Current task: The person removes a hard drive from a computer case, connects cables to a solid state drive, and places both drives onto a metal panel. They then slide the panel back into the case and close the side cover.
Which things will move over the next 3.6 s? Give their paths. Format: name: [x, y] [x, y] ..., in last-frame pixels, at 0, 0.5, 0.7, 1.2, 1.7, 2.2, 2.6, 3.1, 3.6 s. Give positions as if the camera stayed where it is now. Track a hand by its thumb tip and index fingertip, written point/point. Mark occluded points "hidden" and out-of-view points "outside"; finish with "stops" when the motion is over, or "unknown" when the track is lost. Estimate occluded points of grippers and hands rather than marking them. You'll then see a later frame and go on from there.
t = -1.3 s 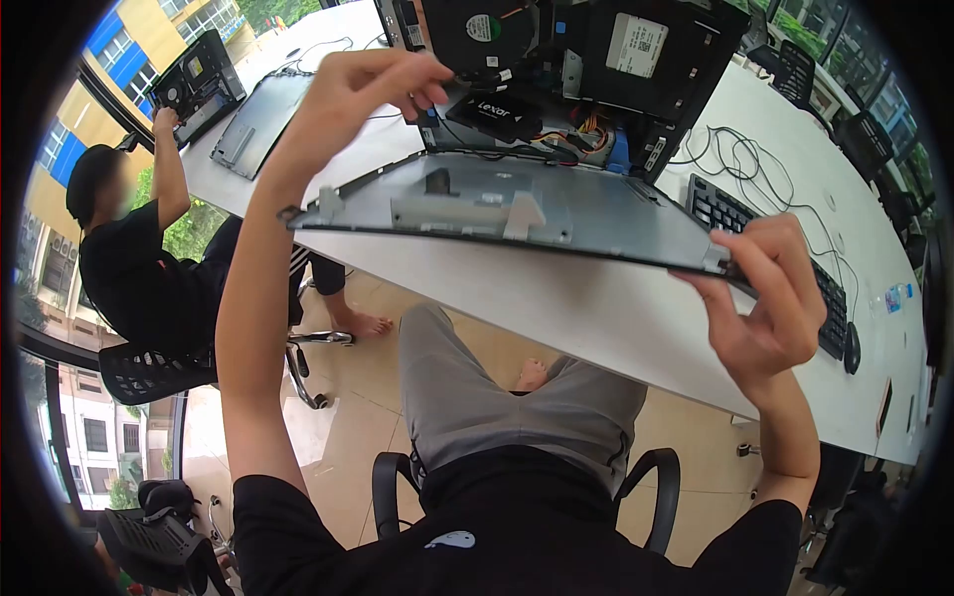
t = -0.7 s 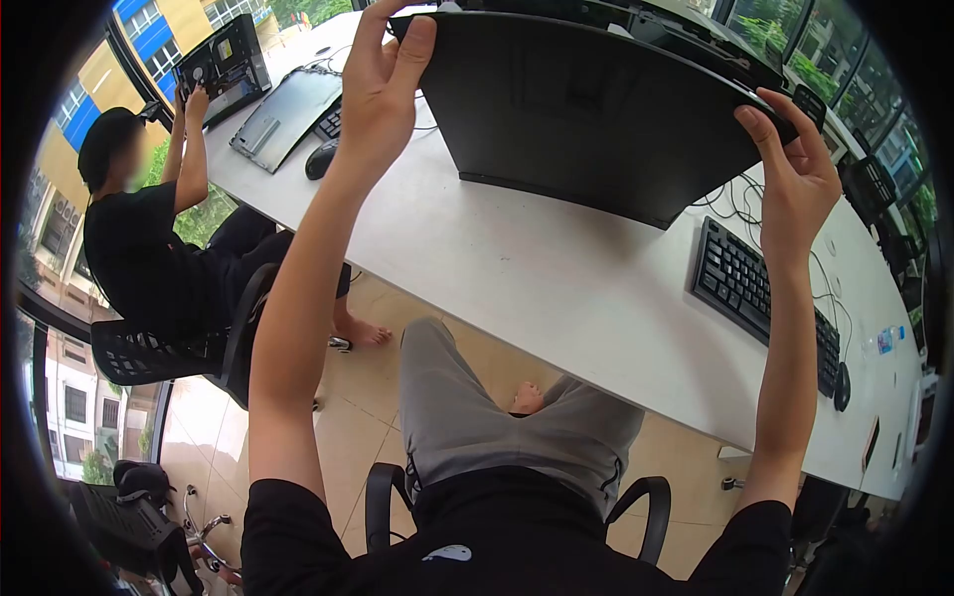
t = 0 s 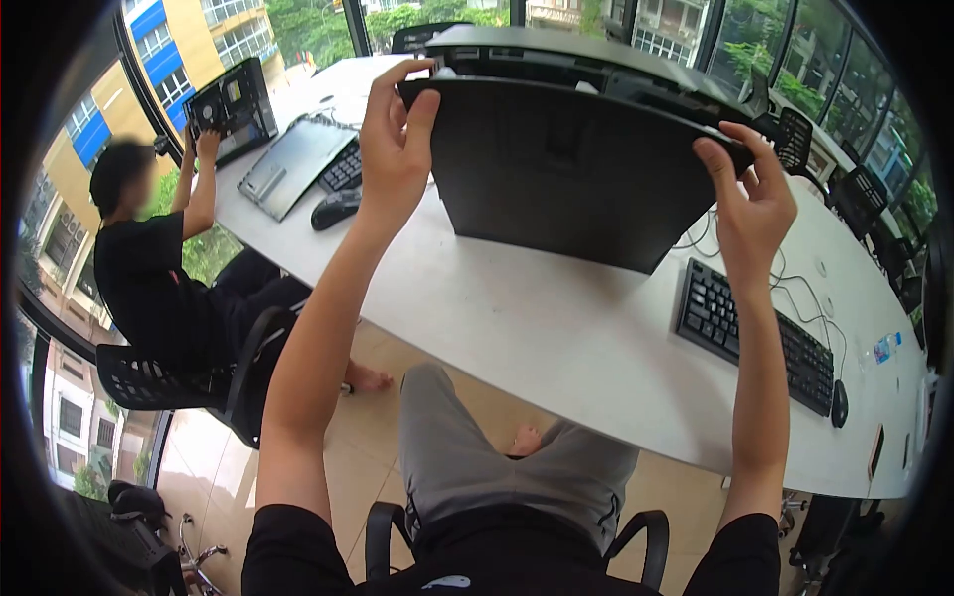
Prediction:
black metal side cover: [563, 170] [577, 157] [576, 157] [574, 153] [585, 160] [594, 164] hidden hidden hidden
black desktop computer case: [569, 142] [569, 142] [569, 142] [573, 137] [578, 145] [575, 148] [519, 194] [449, 187] [422, 184]
left hand: [434, 95]/[417, 65] [452, 49]/[441, 28] [455, 51]/[451, 26] [458, 47]/[453, 27] [454, 49]/[444, 37] [560, 217]/[488, 168] [490, 174]/[467, 145] [447, 9]/[436, 52] [503, 75]/[456, 31]
right hand: [698, 143]/[716, 123] [707, 98]/[726, 89] [700, 97]/[724, 89] [696, 96]/[716, 83] [697, 105]/[716, 80] [679, 171]/[680, 144] [623, 370]/[705, 262] [553, 400]/[559, 326] [565, 360]/[553, 339]

